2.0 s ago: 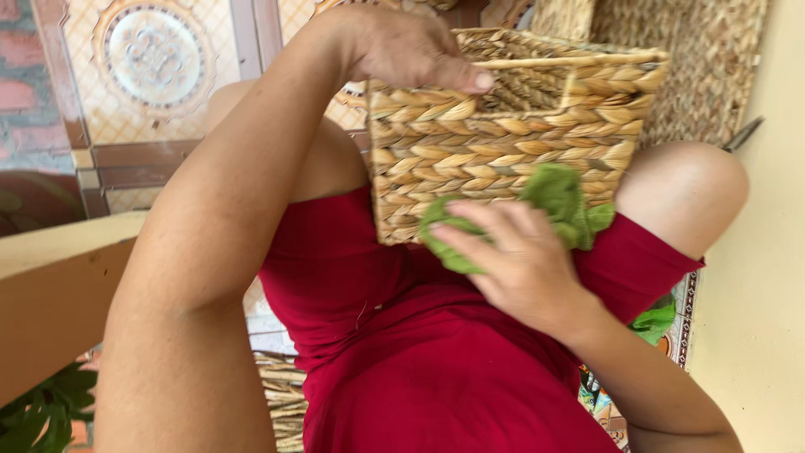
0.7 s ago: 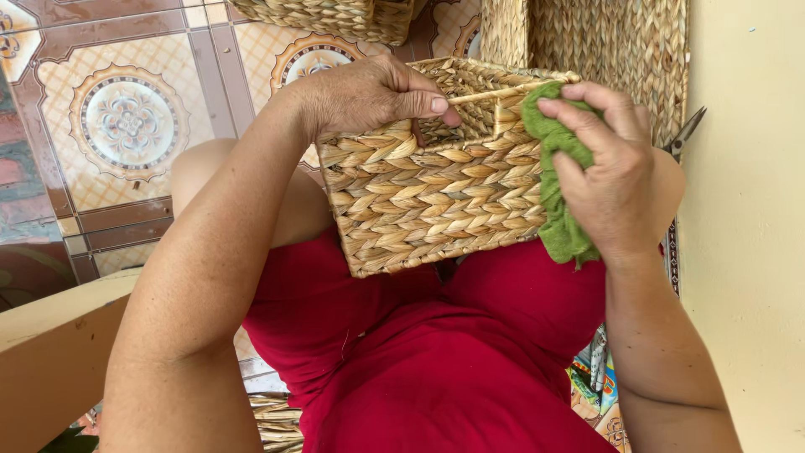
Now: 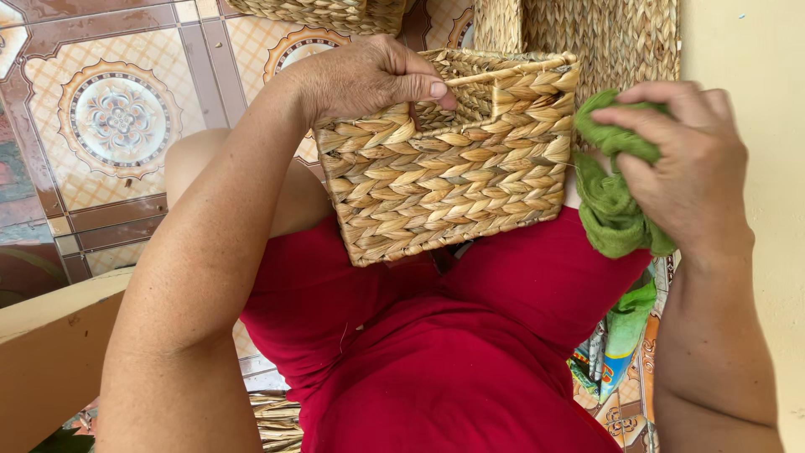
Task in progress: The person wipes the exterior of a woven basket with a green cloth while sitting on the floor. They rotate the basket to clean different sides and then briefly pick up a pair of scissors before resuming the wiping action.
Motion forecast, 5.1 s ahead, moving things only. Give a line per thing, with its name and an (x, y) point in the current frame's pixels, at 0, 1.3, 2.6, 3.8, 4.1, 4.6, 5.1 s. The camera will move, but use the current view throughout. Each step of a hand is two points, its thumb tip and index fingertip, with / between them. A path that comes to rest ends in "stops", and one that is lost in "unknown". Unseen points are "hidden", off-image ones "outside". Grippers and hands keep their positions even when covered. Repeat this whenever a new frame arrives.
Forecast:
woven rectangular basket: (447, 161) (458, 161) (452, 152) (459, 155) (456, 153) (466, 152) (452, 152)
green cloth: (616, 176) (621, 160) (612, 159) (754, 125) outside (580, 148) (580, 148)
black-handled scissors: (693, 132) (693, 132) (693, 132) (693, 132) (693, 132) (693, 132) (690, 155)
left hand: (446, 94)/(455, 104) (447, 88)/(419, 73) (562, 158)/(560, 151) (536, 159)/(541, 149) (537, 152)/(539, 147) (547, 152)/(549, 146) (546, 141)/(541, 136)
right hand: (599, 158)/(582, 128) (615, 128)/(627, 86) (572, 127)/(579, 89) (792, 93)/outside outside (642, 147)/(655, 129) (663, 168)/(698, 149)

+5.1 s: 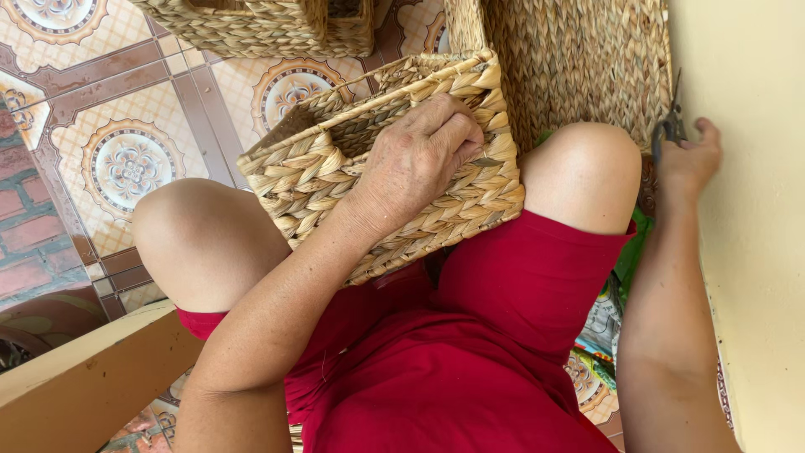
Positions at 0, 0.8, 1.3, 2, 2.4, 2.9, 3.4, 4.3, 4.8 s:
woven rectangular basket: (384, 166) (385, 168) (403, 175) (397, 168) (406, 173) (375, 157) (355, 121) (319, 120) (336, 120)
green cloth: (543, 136) (543, 136) (543, 136) (543, 136) (543, 136) (686, 135) (676, 77) (485, 168) (444, 197)
black-handled scissors: (672, 123) (556, 208) (708, 118) (670, 112) (661, 115) stops
left hand: (476, 140)/(466, 137) (487, 149)/(475, 145) (302, 32)/(302, 30) (271, 137)/(276, 131) (288, 140)/(291, 147) (234, 80)/(255, 117) (167, 62)/(198, 68) (165, 86)/(178, 88) (231, 88)/(230, 84)
right hand: (666, 138)/(703, 110) (594, 238)/(585, 178) (693, 138)/(722, 105) (653, 136)/(686, 111) (562, 181)/(574, 145) (723, 137)/(738, 105) (735, 72)/(702, 42) (433, 183)/(436, 181) (441, 170)/(436, 173)

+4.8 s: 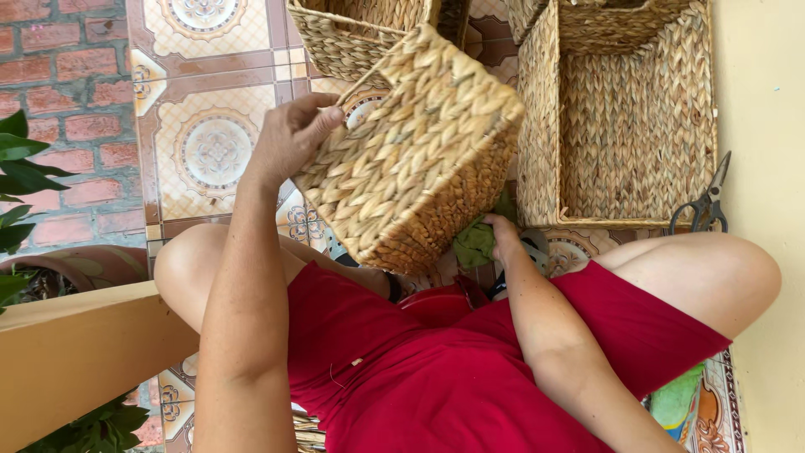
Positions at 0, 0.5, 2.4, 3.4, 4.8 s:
woven rectangular basket: (409, 151) (415, 144) (474, 119) (482, 130) (462, 113)
green cloth: (478, 239) (593, 215) (683, 35) (512, 97) (514, 110)
left hand: (330, 107)/(326, 104) (257, 97)/(276, 114) (319, 48)/(318, 26) (322, 58)/(316, 29) (315, 60)/(318, 33)
right hand: (480, 213)/(474, 215) (616, 179)/(620, 150) (644, 30)/outside (418, 72)/(381, 38) (450, 105)/(425, 83)

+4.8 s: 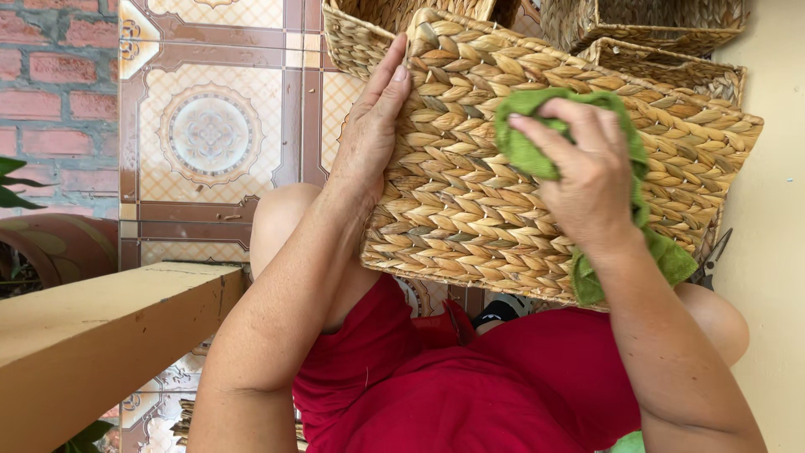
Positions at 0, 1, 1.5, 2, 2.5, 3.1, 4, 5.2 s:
woven rectangular basket: (547, 164) (543, 157) (529, 153) (514, 147) (520, 154) (518, 164) (517, 164) (551, 176)
green cloth: (597, 170) (578, 208) (562, 210) (526, 212) (524, 213) (515, 212) (549, 229) (626, 236)
left hand: (402, 74)/(401, 37) (403, 71)/(402, 36) (405, 70)/(408, 40) (407, 70)/(414, 40) (407, 72)/(420, 46) (408, 77)/(422, 72) (407, 86)/(421, 87) (404, 77)/(392, 38)
right hand: (530, 148)/(516, 125) (501, 190)/(468, 160) (496, 215)/(456, 186) (451, 211)/(410, 187) (456, 218)/(414, 191) (432, 232)/(393, 207) (475, 270)/(440, 236) (561, 227)/(548, 203)

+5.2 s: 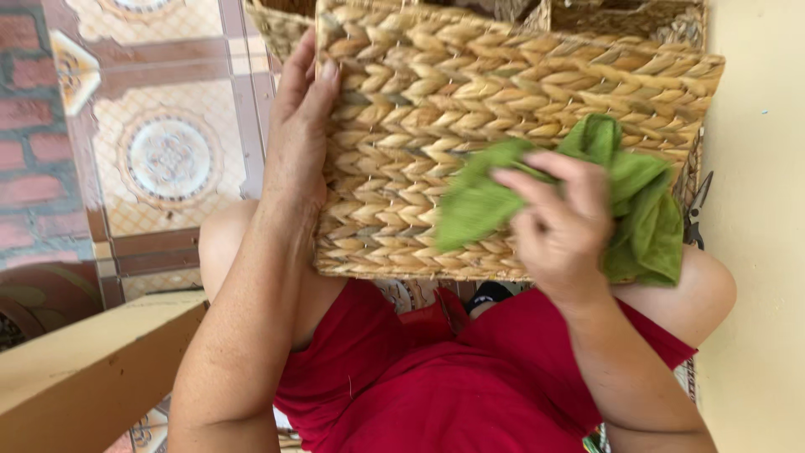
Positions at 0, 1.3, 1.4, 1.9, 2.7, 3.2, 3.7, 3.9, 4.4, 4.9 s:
woven rectangular basket: (503, 145) (475, 160) (474, 158) (469, 150) (468, 144) (467, 139) (473, 141) (481, 144) (499, 148) (494, 155)
green cloth: (585, 195) (675, 95) (645, 78) (688, 95) (628, 150) (629, 163) (593, 175) (611, 179) (617, 176) (615, 190)
left hand: (328, 67)/(313, 29) (328, 59)/(311, 16) (327, 54)/(311, 13) (322, 52)/(304, 11) (319, 53)/(305, 12) (316, 47)/(304, 8) (314, 46)/(305, 6) (322, 56)/(291, 2) (359, 67)/(348, 16) (351, 68)/(349, 14)
right hand: (521, 196)/(500, 173) (693, 104)/(694, 74) (657, 88)/(652, 59) (689, 115)/(697, 82) (648, 150)/(635, 143) (646, 167)/(634, 158) (564, 180)/(544, 173) (619, 181)/(605, 169) (577, 174)/(558, 165) (580, 209)/(566, 203)

